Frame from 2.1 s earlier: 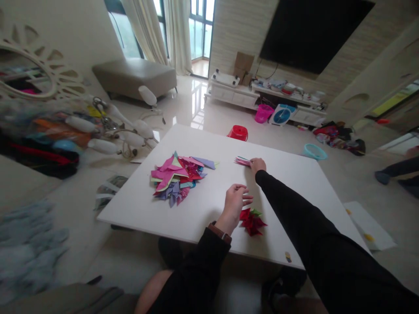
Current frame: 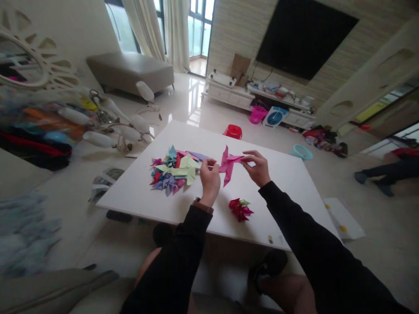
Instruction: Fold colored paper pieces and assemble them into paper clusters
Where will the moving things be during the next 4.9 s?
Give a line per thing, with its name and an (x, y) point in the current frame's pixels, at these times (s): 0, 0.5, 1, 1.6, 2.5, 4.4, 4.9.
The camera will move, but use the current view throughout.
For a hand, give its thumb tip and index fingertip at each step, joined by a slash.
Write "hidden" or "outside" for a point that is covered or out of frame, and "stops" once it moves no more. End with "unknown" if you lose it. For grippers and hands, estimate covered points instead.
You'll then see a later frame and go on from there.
pink paper pinwheel: (228, 163) (301, 212) (297, 205) (275, 204) (270, 204) (284, 179) (289, 181)
left hand: (217, 165)/(216, 163) (256, 211)/(261, 205) (280, 209)/(272, 206) (267, 205)/(263, 201) (268, 205)/(260, 202) (253, 196)/(253, 194) (245, 182)/(246, 179)
right hand: (244, 162)/(240, 161) (290, 199)/(292, 200) (295, 196)/(296, 194) (275, 196)/(274, 194) (269, 204)/(268, 201) (283, 181)/(285, 182) unknown

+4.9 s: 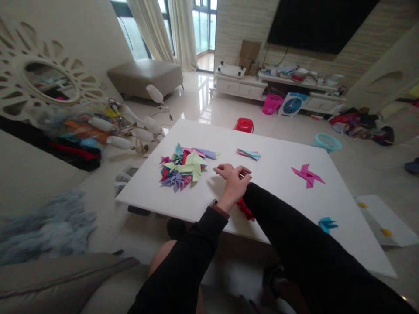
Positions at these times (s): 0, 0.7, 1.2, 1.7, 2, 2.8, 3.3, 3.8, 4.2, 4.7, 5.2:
light green paper pinwheel: (191, 166) (252, 179) (276, 193) (272, 194) (271, 195) (270, 196) (311, 177) (315, 175) stops
left hand: (250, 177)/(251, 173) (231, 170)/(231, 169) (283, 203)/(280, 193) (284, 202)/(277, 193) (281, 201)/(275, 192) (275, 200)/(267, 191) (306, 174)/(303, 172) (315, 174)/(306, 166) (311, 186)/(311, 177) (211, 161)/(212, 157) unknown

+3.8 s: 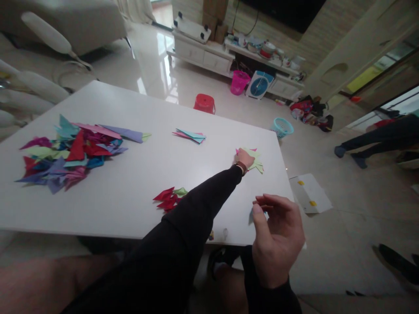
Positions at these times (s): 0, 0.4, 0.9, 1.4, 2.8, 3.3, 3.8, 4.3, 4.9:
red paper airplane: (77, 147) (77, 147) (77, 147) (77, 147) (187, 169) (178, 166) (182, 169) (175, 173) (171, 184)
left hand: (256, 159)/(250, 150) (250, 172)/(253, 163) (104, 145)/(109, 139) unknown
right hand: (255, 205)/(261, 199) (231, 207)/(233, 203) (217, 211)/(218, 208) (208, 204)/(208, 202) (191, 185)/(192, 185) (170, 196)/(179, 192) (180, 190)/(189, 188) (177, 193)/(188, 187) (171, 195)/(178, 192)

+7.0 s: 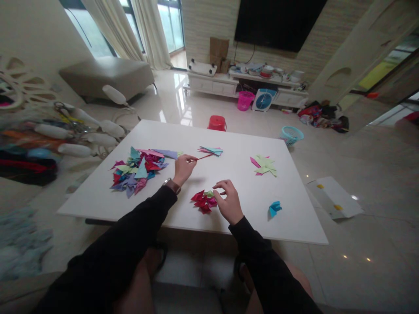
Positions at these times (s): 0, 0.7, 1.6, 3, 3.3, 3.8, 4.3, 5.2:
red paper airplane: (203, 157) (215, 150) (210, 153) stops
light blue paper airplane: (141, 169) (141, 169) hidden (229, 182) (227, 178) (219, 188) (210, 196) (217, 198)
left hand: (196, 162)/(197, 161) (211, 150)/(213, 152) (160, 158)/(159, 156) (219, 195)/(216, 194) (214, 188)/(210, 189) (213, 191)/(212, 183) (203, 189)/(202, 184) (218, 192)/(217, 187)
right hand: (216, 191)/(213, 191) (220, 194)/(217, 194) (214, 197)/(211, 198) (225, 180)/(225, 181) (224, 177)/(223, 177) (218, 188)/(216, 194) (210, 191)/(213, 192) (216, 190)/(221, 189)

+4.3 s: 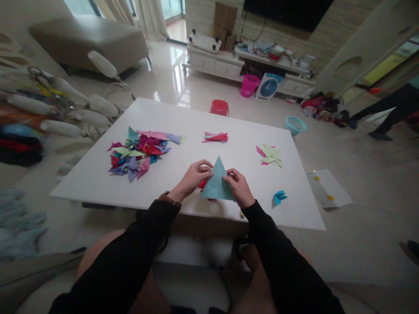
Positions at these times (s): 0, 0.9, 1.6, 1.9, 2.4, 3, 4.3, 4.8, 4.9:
light blue paper airplane: (218, 182) (228, 186) (231, 176) (229, 182) (226, 186) (226, 185) (222, 188) (223, 179) (225, 177)
left hand: (216, 175)/(213, 170) (231, 178)/(228, 174) (231, 182)/(229, 171) (229, 180)/(230, 171) (228, 174)/(227, 175) (228, 176)/(226, 172) (227, 175)/(226, 175) (221, 171)/(219, 169) (219, 173)/(222, 170)
right hand: (222, 177)/(225, 178) (228, 176)/(233, 176) (229, 173)/(234, 175) (232, 172)/(234, 174) (231, 174)/(232, 175) (230, 175)/(231, 176) (226, 178)/(228, 175) stops

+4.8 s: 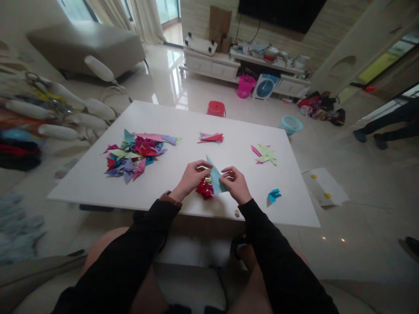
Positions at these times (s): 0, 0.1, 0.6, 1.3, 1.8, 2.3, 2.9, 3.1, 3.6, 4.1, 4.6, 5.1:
light blue paper airplane: (215, 178) (217, 176) (209, 140) (210, 135) stops
red paper flower: (143, 147) (143, 147) (143, 147) (143, 147) hidden hidden (218, 176) (222, 177) (220, 174) (221, 176) (223, 178) (223, 179)
left hand: (213, 170)/(212, 168) (212, 172)/(215, 169) (201, 146)/(204, 147) (209, 144)/(210, 143) (161, 138)/(162, 136) (149, 145)/(146, 148) (212, 177)/(217, 178) (215, 177)/(220, 178) (216, 178)/(219, 170) (219, 180)/(221, 172) (222, 182)/(223, 177) (221, 182)/(220, 172)
right hand: (219, 178)/(222, 173) (220, 177)/(223, 173) (233, 170)/(232, 171) (224, 177)/(224, 179) (221, 182)/(221, 185) (222, 181)/(222, 185) (232, 172)/(230, 176) (228, 172)/(227, 175) (224, 171)/(223, 174) (224, 172)/(226, 177) stops

